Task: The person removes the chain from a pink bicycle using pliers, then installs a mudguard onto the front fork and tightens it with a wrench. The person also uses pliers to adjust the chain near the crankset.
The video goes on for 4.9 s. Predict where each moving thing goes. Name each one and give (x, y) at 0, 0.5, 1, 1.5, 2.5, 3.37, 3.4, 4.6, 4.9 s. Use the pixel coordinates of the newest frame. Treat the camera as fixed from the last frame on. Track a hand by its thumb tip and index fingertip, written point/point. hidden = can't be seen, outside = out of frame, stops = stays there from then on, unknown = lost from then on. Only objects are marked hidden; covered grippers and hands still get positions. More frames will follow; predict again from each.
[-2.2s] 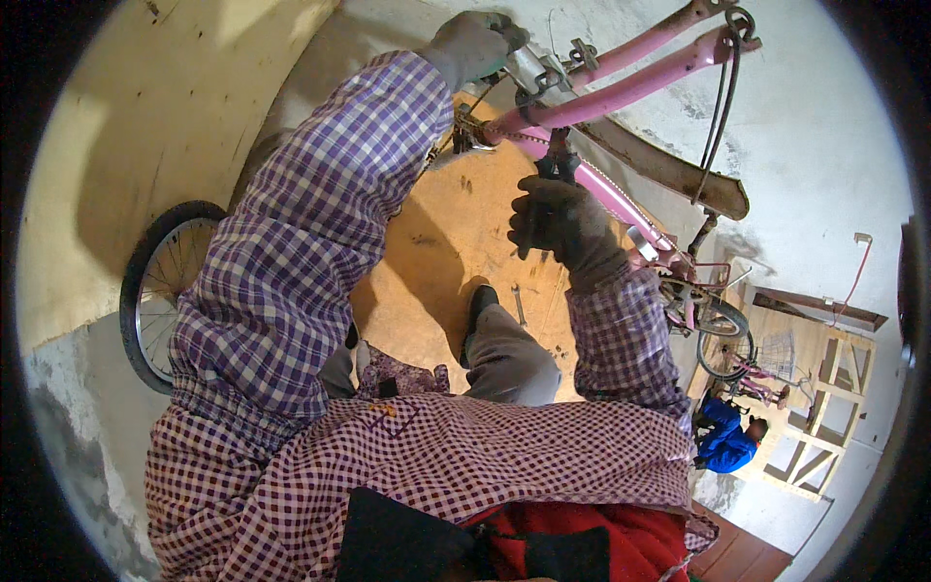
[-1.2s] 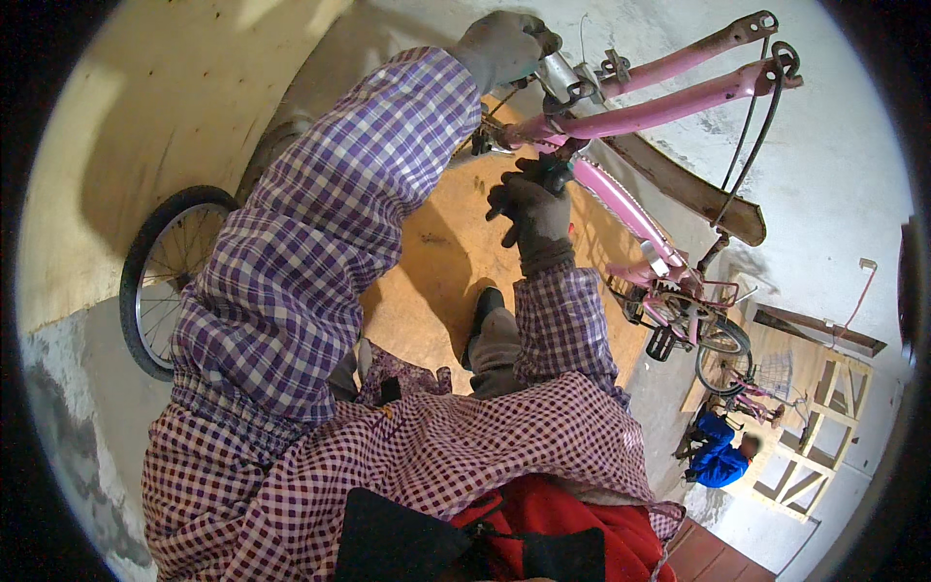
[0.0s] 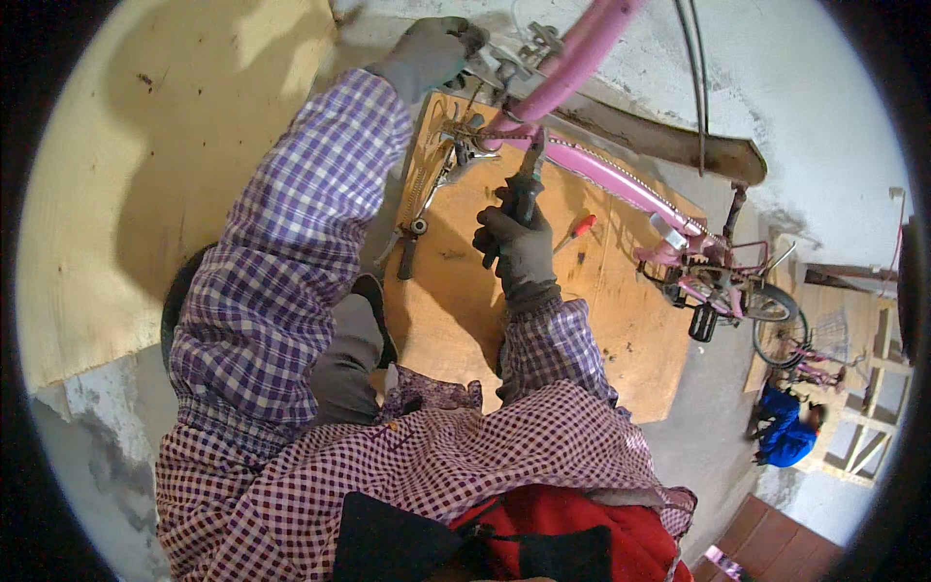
dark-handled pliers: (524, 183) (511, 174) (501, 173) (493, 165) (489, 153) (506, 154) (508, 154) (511, 165) (518, 167)
rusty metal mudguard: (628, 131) (588, 122) (572, 108) (527, 87) (533, 89) (597, 114) (595, 112) (604, 126) (612, 126)
left hand: (463, 68)/(453, 58) (447, 35)/(460, 28) (429, 44)/(441, 42) (409, 66)/(429, 48) (414, 64)/(433, 51) (431, 48)/(445, 47) (432, 50)/(446, 49) (449, 63)/(470, 52) (442, 54)/(458, 52)
right hand: (490, 212)/(499, 194) (478, 198)/(478, 191) (472, 184)/(466, 181) (456, 184)/(464, 177) (461, 180)/(492, 161) (464, 183)/(481, 174) (466, 183)/(479, 177) (472, 184)/(492, 162) (476, 188)/(491, 175)

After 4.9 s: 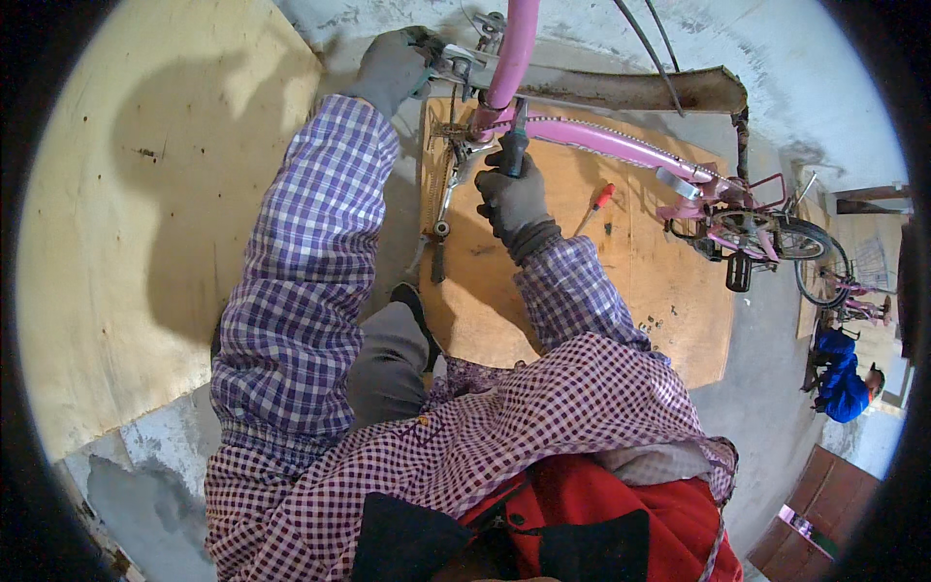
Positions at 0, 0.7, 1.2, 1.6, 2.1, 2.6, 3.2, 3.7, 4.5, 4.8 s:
dark-handled pliers: (514, 148) (522, 149) (513, 148) (516, 149) (525, 150) (529, 151) (521, 152) (496, 151) stops
rusty metal mudguard: (599, 89) (603, 91) (597, 92) (603, 92) (623, 98) (627, 96) (601, 99) (561, 90) (594, 97) (594, 97)
left hand: (415, 59)/(432, 54) (435, 61)/(437, 54) (417, 71)/(422, 65) (420, 69)/(431, 64) (431, 73)/(436, 71) (443, 61)/(431, 60) (422, 67)/(424, 63) (404, 64)/(413, 50) (408, 49)/(373, 13) (703, 223)/(737, 182)
right hand: (477, 177)/(490, 162) (491, 178)/(503, 172) (480, 173)/(496, 152) (481, 170)/(494, 157) (490, 182)/(502, 164) (500, 179)/(507, 172) (491, 185)/(498, 173) (468, 180)/(477, 168) (459, 176)/(468, 169) (458, 176)/(470, 167)

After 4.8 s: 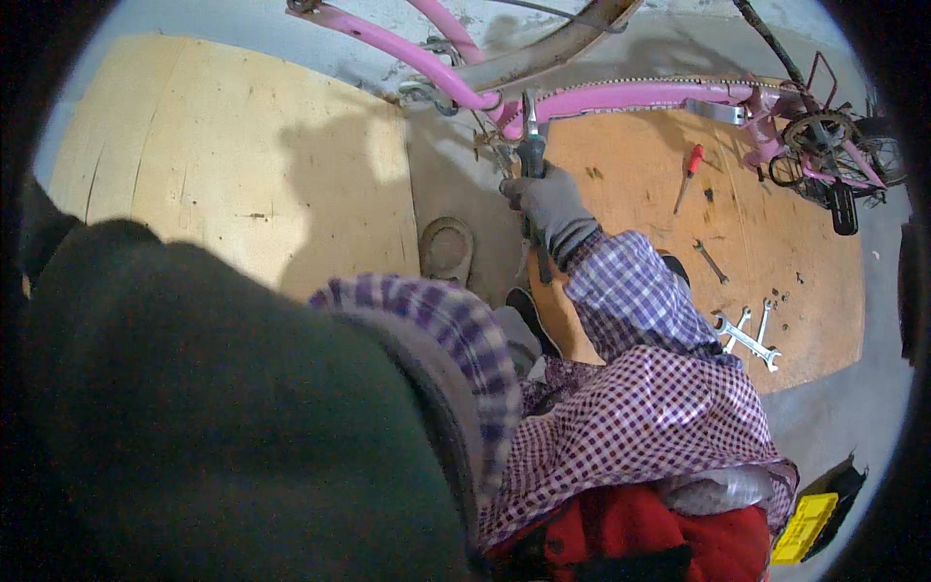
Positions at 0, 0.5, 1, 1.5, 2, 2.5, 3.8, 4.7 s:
dark-handled pliers: (531, 148) (523, 148) (518, 145) (512, 149) (505, 146) (507, 149) (523, 149) (527, 145)
rusty metal mudguard: (535, 60) (535, 60) (535, 60) (537, 63) (530, 63) (527, 64) (559, 53) (547, 54)
left hand: (512, 170)/(389, 93) (567, 160)/(457, 62) (326, 127)/(300, 111) (413, 114)/(412, 98) (411, 104)/(413, 92) (412, 104)/(417, 89) (416, 99)/(411, 88) (423, 99)/(421, 88)

